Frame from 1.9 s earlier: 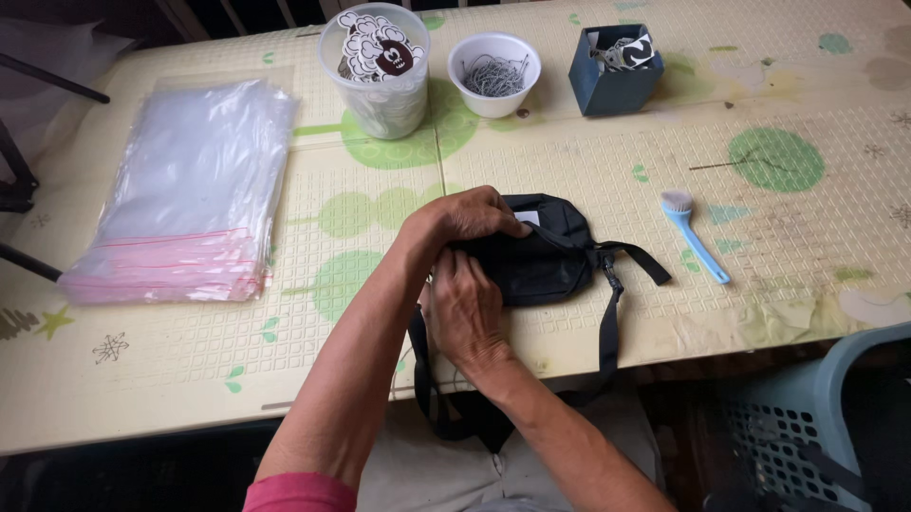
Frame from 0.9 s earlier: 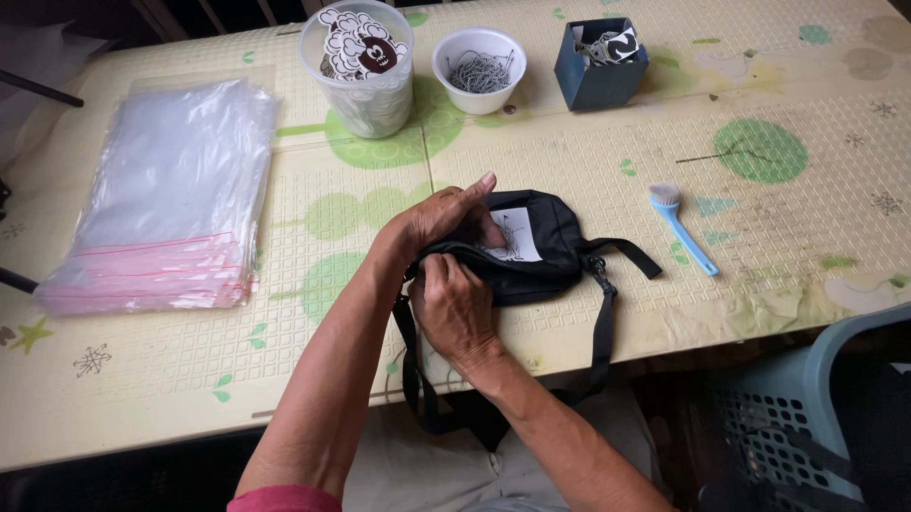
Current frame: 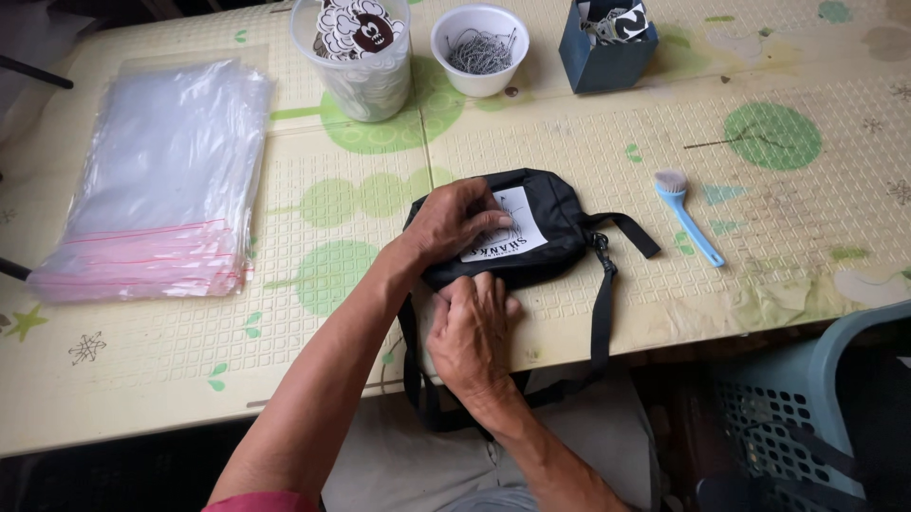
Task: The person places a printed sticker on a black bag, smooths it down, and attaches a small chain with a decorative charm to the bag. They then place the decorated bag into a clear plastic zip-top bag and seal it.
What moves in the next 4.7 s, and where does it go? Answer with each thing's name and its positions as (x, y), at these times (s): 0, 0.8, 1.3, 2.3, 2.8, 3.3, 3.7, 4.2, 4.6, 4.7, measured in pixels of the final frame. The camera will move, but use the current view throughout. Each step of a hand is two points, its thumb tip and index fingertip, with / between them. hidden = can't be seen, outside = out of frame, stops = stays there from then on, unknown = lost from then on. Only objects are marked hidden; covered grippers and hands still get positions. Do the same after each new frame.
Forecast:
left hand: (512, 221)/(496, 214) (529, 257)/(519, 252) (524, 257)/(510, 247) (524, 247)/(511, 233) (574, 263)/(515, 225) (565, 272)/(527, 227) (549, 260)/(537, 258) (552, 269)/(530, 239) (540, 256)/(532, 234) (532, 254)/(530, 234)
right hand: (439, 304)/(450, 302) (578, 307)/(592, 296) (540, 259)/(558, 231) (537, 244)/(567, 204) (560, 243)/(576, 203) (576, 238)/(569, 194) (564, 227)/(583, 200) (575, 232)/(585, 202) stops

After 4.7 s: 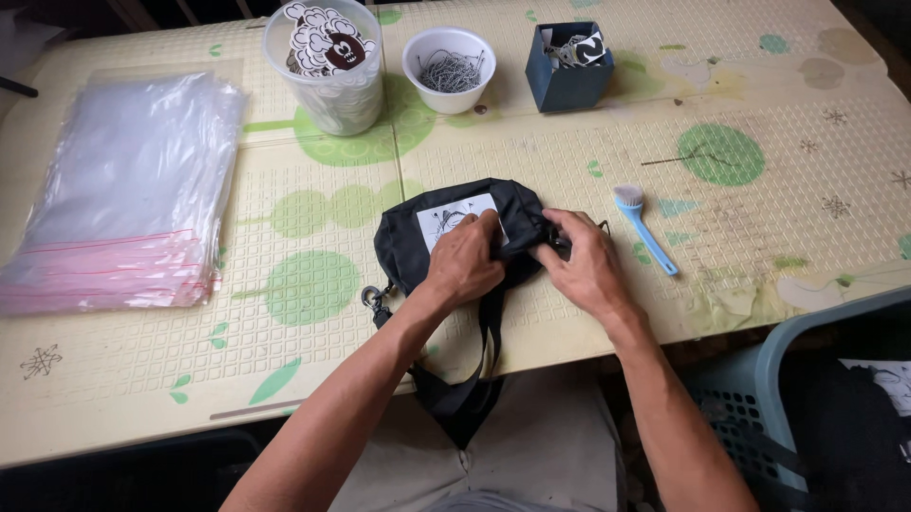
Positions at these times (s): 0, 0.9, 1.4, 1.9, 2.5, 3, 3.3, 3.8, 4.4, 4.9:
left hand: (499, 264)/(497, 245) (506, 265)/(497, 246) (502, 257)/(502, 240) (508, 271)/(512, 249) (502, 263)/(507, 246) (516, 265)/(508, 244) (520, 261)/(505, 244) (513, 252)/(504, 243) (511, 257)/(523, 241) (506, 258)/(518, 230)
right hand: (542, 247)/(543, 214) (524, 261)/(537, 211) (536, 231)/(544, 198) (535, 226)/(534, 211) (516, 270)/(547, 212) (547, 243)/(563, 210) (523, 267)/(550, 265) (538, 260)/(550, 250) (526, 254)/(551, 233) (538, 235)/(554, 217)

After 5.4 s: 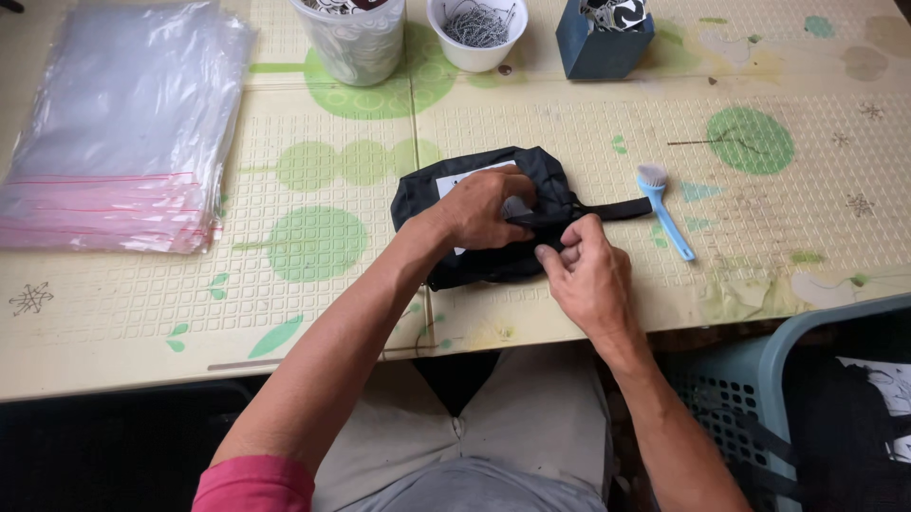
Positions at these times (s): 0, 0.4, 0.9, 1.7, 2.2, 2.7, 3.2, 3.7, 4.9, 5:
left hand: (532, 236)/(532, 208) (506, 241)/(531, 209) (512, 257)/(527, 232) (510, 280)/(500, 219) (461, 290)/(466, 267) (464, 261)/(460, 243) (451, 277)/(459, 261) (452, 256)/(452, 256) (456, 272)/(453, 265) (454, 273)/(453, 267)
right hand: (541, 250)/(568, 241) (554, 248)/(542, 234) (557, 239)/(557, 237) (570, 234)/(564, 233) (573, 238)/(565, 236) (504, 267)/(516, 256) (490, 271)/(506, 283) (454, 274)/(479, 273) (544, 254)/(577, 259) (544, 254)/(564, 257)

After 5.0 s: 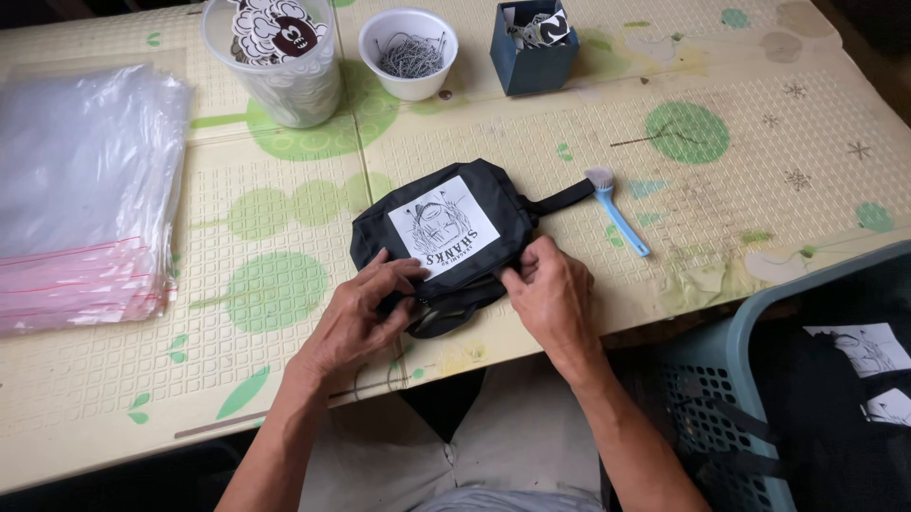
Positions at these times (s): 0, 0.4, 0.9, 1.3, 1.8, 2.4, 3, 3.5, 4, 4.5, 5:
left hand: (415, 301)/(413, 296) (410, 305)/(409, 303) (497, 243)/(499, 203) (496, 249)/(500, 199) (492, 246)/(499, 201) (491, 240)/(497, 198) (490, 239)/(497, 199) (489, 236)/(497, 198) (486, 235)/(494, 199) (484, 237)/(496, 201) (503, 287)/(496, 251)
right hand: (505, 268)/(526, 268) (528, 239)/(528, 236) (523, 248)/(510, 210) (529, 251)/(520, 212) (432, 303)/(446, 301) (420, 308)/(433, 310) (412, 312)/(438, 316) (414, 316)/(431, 308) (416, 311)/(435, 315) (469, 297)/(477, 299) (521, 285)/(539, 271)

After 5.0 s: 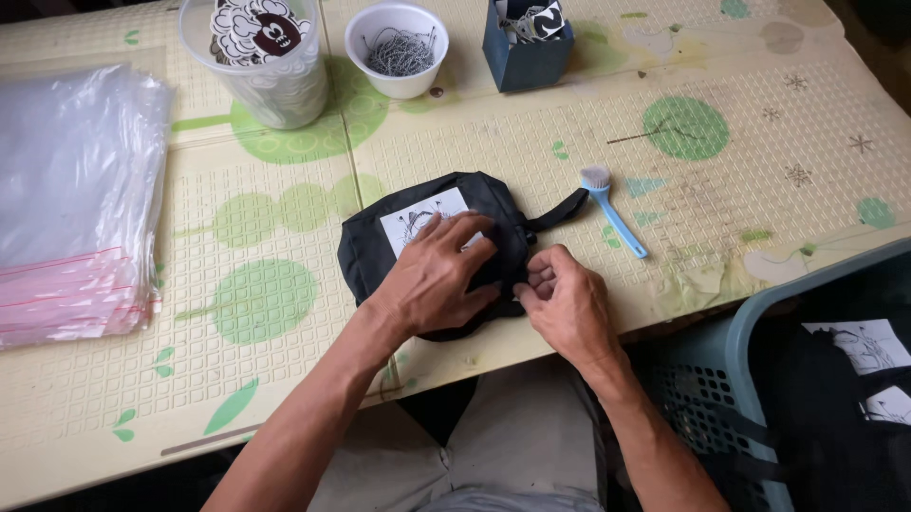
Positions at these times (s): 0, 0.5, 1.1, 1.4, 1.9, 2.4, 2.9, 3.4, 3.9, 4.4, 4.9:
left hand: (499, 293)/(491, 256) (487, 277)/(489, 267) (485, 280)/(491, 274) (483, 276)/(485, 275) (481, 266)/(477, 262) (481, 271)/(478, 265) (482, 259)/(480, 260) (483, 281)/(501, 249) (485, 274)/(486, 265) (472, 276)/(472, 267) (470, 276)/(483, 263)
right hand: (517, 290)/(535, 275) (524, 249)/(523, 247) (511, 246)/(522, 211) (501, 242)/(512, 205) (517, 244)/(526, 217) (495, 272)/(515, 264) (485, 269)/(505, 267) (502, 272)/(505, 271) (508, 265)/(516, 264) (509, 266)/(511, 271) (500, 259)/(496, 260)

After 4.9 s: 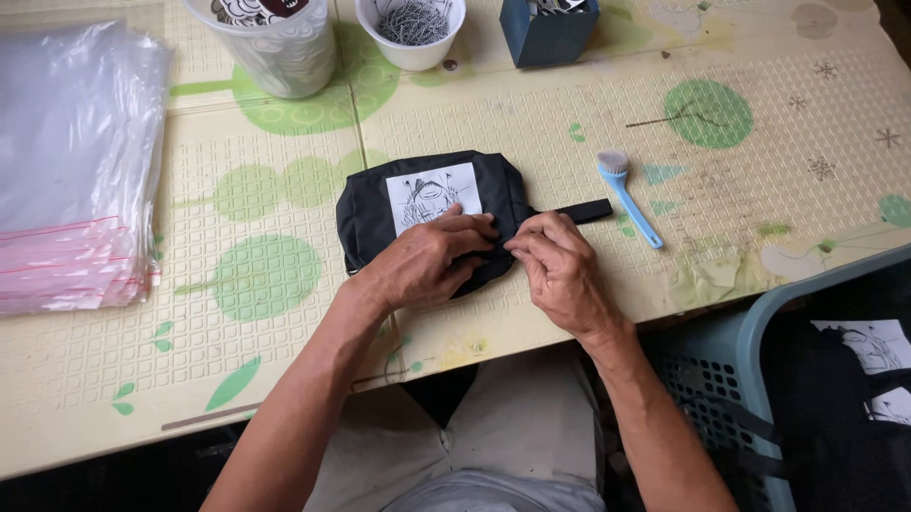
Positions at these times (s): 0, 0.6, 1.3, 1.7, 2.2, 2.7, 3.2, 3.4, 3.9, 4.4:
thin gray tag string: hidden hidden hidden hidden hidden hidden hidden outside (443, 3) outside
left hand: (481, 262)/(494, 249) (479, 263)/(480, 256) (478, 278)/(456, 276) (490, 283)/(466, 270) (452, 179)/(455, 179) (456, 187)/(453, 189) (450, 169)/(445, 172) (449, 159)/(435, 163) (326, 34)/(328, 67) (393, 88)/(380, 105)
right hand: (512, 246)/(508, 246) (507, 262)/(504, 257) (505, 250)/(512, 255) (514, 243)/(511, 252) (510, 149)/(508, 148) (441, 1)/outside (418, 12)/(421, 15) outside outside/(468, 4) (422, 21)/(402, 22)

